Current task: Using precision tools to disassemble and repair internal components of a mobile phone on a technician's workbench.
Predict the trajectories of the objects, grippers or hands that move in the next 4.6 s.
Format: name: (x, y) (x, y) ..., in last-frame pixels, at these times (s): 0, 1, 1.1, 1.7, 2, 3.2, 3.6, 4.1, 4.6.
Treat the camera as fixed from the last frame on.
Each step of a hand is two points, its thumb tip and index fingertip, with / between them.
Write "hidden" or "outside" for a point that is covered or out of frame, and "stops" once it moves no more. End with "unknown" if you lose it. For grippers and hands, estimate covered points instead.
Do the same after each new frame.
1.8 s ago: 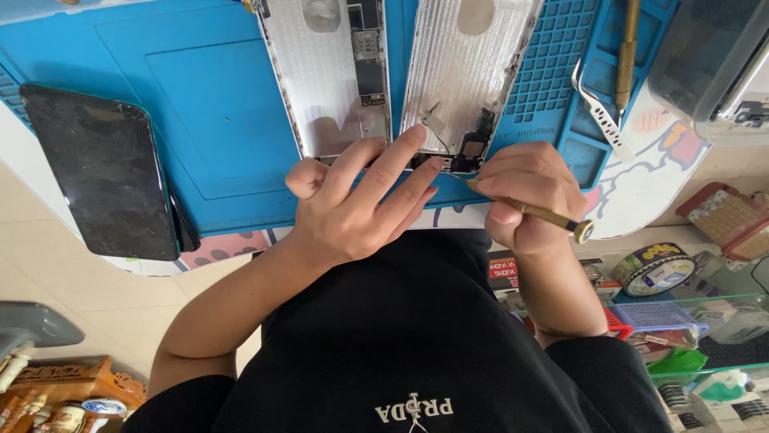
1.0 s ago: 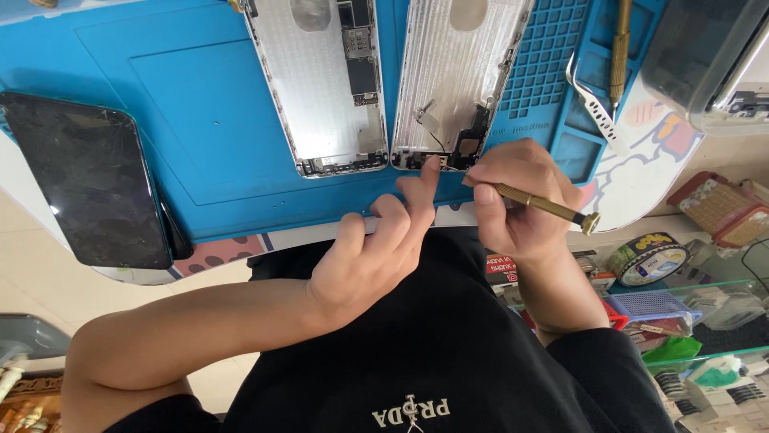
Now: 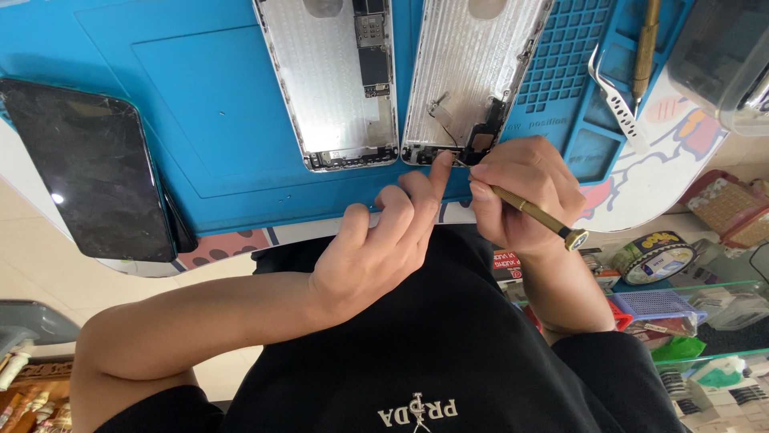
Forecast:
brass precision screwdriver: (526, 209) (511, 202) (511, 206) (494, 235) (493, 223) (477, 227) (504, 228) (363, 208) (247, 183)
left hand: (404, 192)/(437, 145) (400, 206)/(432, 156) (400, 206)/(432, 157) (402, 205)/(434, 165) (404, 208)/(434, 167) (402, 207)/(431, 167) (404, 214)/(430, 176) (197, 262)/(164, 228) (96, 198)/(58, 163)
right hand: (471, 168)/(487, 168) (455, 178)/(485, 168) (465, 183)/(560, 177) (475, 219)/(496, 223) (475, 229)/(513, 229) (458, 230)/(487, 227) (485, 221)/(507, 214) (359, 210)/(356, 193) (260, 202)/(237, 176)

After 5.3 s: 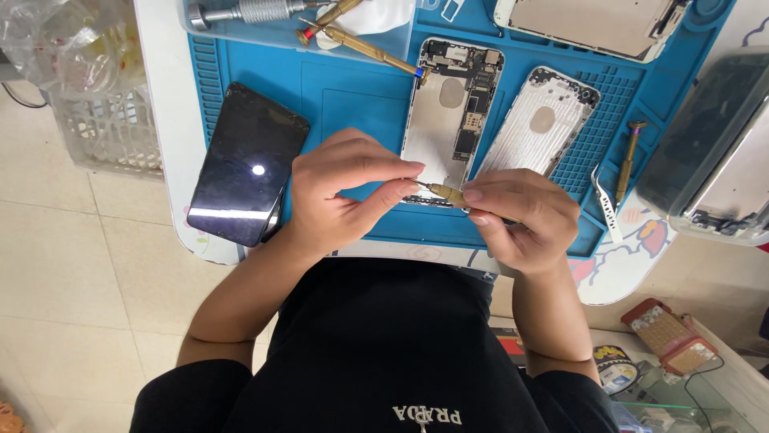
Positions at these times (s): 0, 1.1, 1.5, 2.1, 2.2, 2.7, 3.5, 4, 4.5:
brass precision screwdriver: (466, 202) (462, 192) (462, 191) (495, 194) (516, 200) (557, 239) (549, 241) (545, 242) (537, 251)
left hand: (416, 187)/(415, 165) (417, 161)/(413, 156) (417, 160)/(411, 158) (419, 169)/(411, 145) (419, 177)/(418, 153) (470, 266)/(495, 244) (473, 251)/(496, 237) stops
right hand: (468, 202)/(476, 195) (468, 192)/(476, 186) (470, 189)/(474, 185) (489, 190)/(502, 180) (506, 196)/(521, 188) (550, 243)/(537, 224) (524, 238)/(517, 216) (519, 235)/(516, 215) (503, 245)/(507, 216)

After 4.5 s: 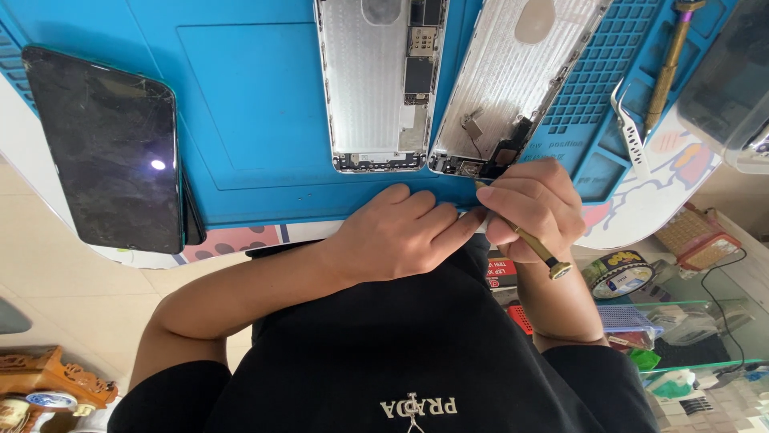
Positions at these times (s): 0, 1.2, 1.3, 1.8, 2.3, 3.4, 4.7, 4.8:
brass precision screwdriver: (526, 238) (483, 215) (495, 218) (479, 217) (473, 211) (495, 221) (527, 231) (572, 224)
left hand: (455, 230)/(474, 212) (448, 244)/(467, 224) (446, 243)/(465, 224) (446, 243)/(462, 226) (444, 241)/(446, 232) (442, 238)/(455, 225) (442, 236)/(462, 221) (442, 235)/(461, 221)
right hand: (480, 235)/(488, 189) (495, 235)/(504, 220) (488, 239)/(530, 232) (474, 242)/(506, 241) (467, 241)/(509, 250) (468, 220)/(517, 234) (505, 223)/(534, 210) (548, 214)/(576, 198)

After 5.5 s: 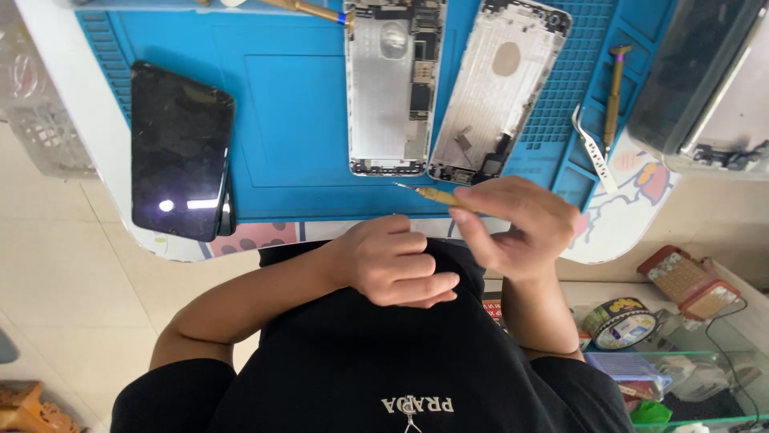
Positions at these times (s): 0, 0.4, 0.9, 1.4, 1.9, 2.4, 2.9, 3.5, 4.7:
brass precision screwdriver: (454, 201) (373, 215) (369, 224) (445, 224) (537, 210) stops
left hand: (454, 290)/(453, 274) (334, 260)/(326, 248) (319, 210)/(311, 205) (345, 207)/(350, 197) (456, 208)/(478, 190) (449, 199)/(468, 181) (448, 198)/(469, 178) (453, 200)/(491, 162) (456, 200)/(480, 168)
right hand: (455, 202)/(472, 193) (380, 221)/(382, 212) (373, 232)/(374, 222) (439, 219)/(455, 213) (531, 201)/(547, 203) (524, 198)/(541, 200) (525, 202)/(539, 202) (521, 203)/(536, 203) (522, 198)/(539, 197)

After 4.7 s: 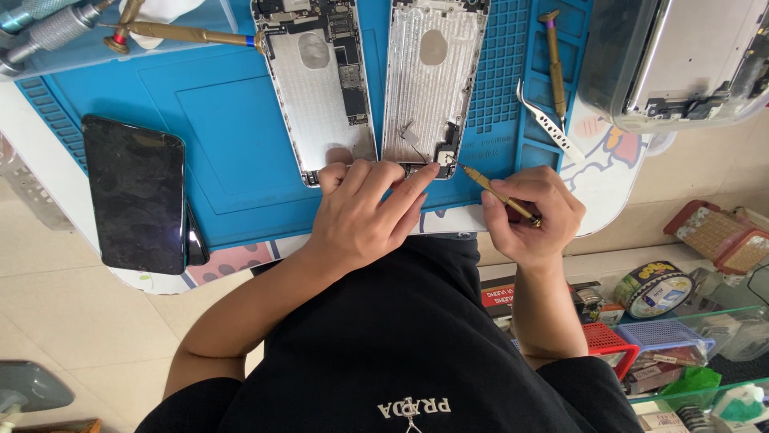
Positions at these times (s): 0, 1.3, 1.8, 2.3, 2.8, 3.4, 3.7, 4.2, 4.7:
left hand: (420, 201)/(434, 166) (404, 167)/(405, 138) (412, 144)/(405, 146) (439, 172)/(439, 169) (439, 174)/(441, 167) (453, 163)/(448, 152) (445, 153)/(443, 140) (442, 156)/(442, 149) (430, 165)/(440, 149)
right hand: (489, 188)/(504, 185) (497, 188)/(513, 184) (497, 189)/(513, 185) (501, 190)/(516, 185) (505, 188)/(521, 186) (505, 189)/(523, 184) (504, 188)/(522, 185) (499, 189)/(516, 182) (498, 187)/(515, 182)

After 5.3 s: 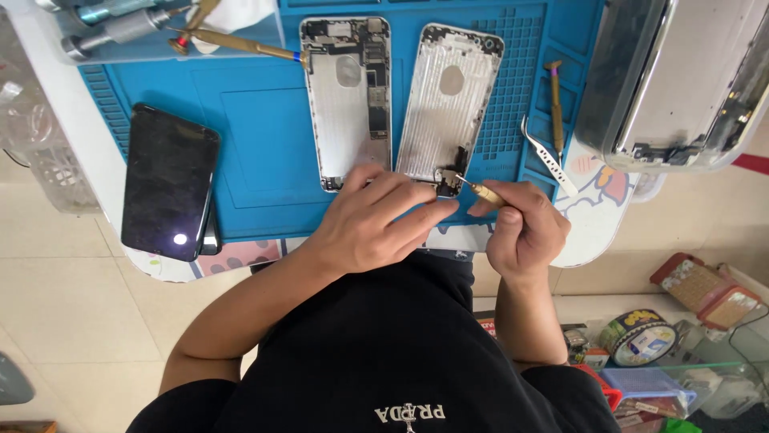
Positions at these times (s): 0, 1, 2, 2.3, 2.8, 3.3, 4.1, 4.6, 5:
brass precision screwdriver: (495, 198) (493, 68) (472, 92) (466, 104) (473, 95) (472, 87) (493, 108) (486, 122) (473, 128)
empty silver phone housing: (446, 111) (470, 121) (466, 145) (460, 153) (464, 157) (463, 152) (465, 156) (461, 149) (461, 149)
open phone chassis with logic board: (348, 103) (348, 103) (348, 103) (367, 130) (373, 130) (383, 114) (390, 157) (390, 138) (393, 123)
left hand: (428, 224)/(451, 206) (371, 205)/(367, 197) (391, 223)/(338, 101) (398, 194)/(334, 82) (399, 161)/(353, 72) (397, 143)/(365, 63) (371, 132)/(384, 89) (401, 162)/(389, 86) (413, 165)/(386, 75)
right hand: (507, 198)/(496, 183) (509, 68)/(509, 67) (490, 91)/(488, 89) (483, 103)/(480, 97) (489, 95)/(485, 88) (485, 87)/(481, 79) (496, 109)/(490, 95) (484, 115)/(473, 120) (457, 129)/(460, 129)

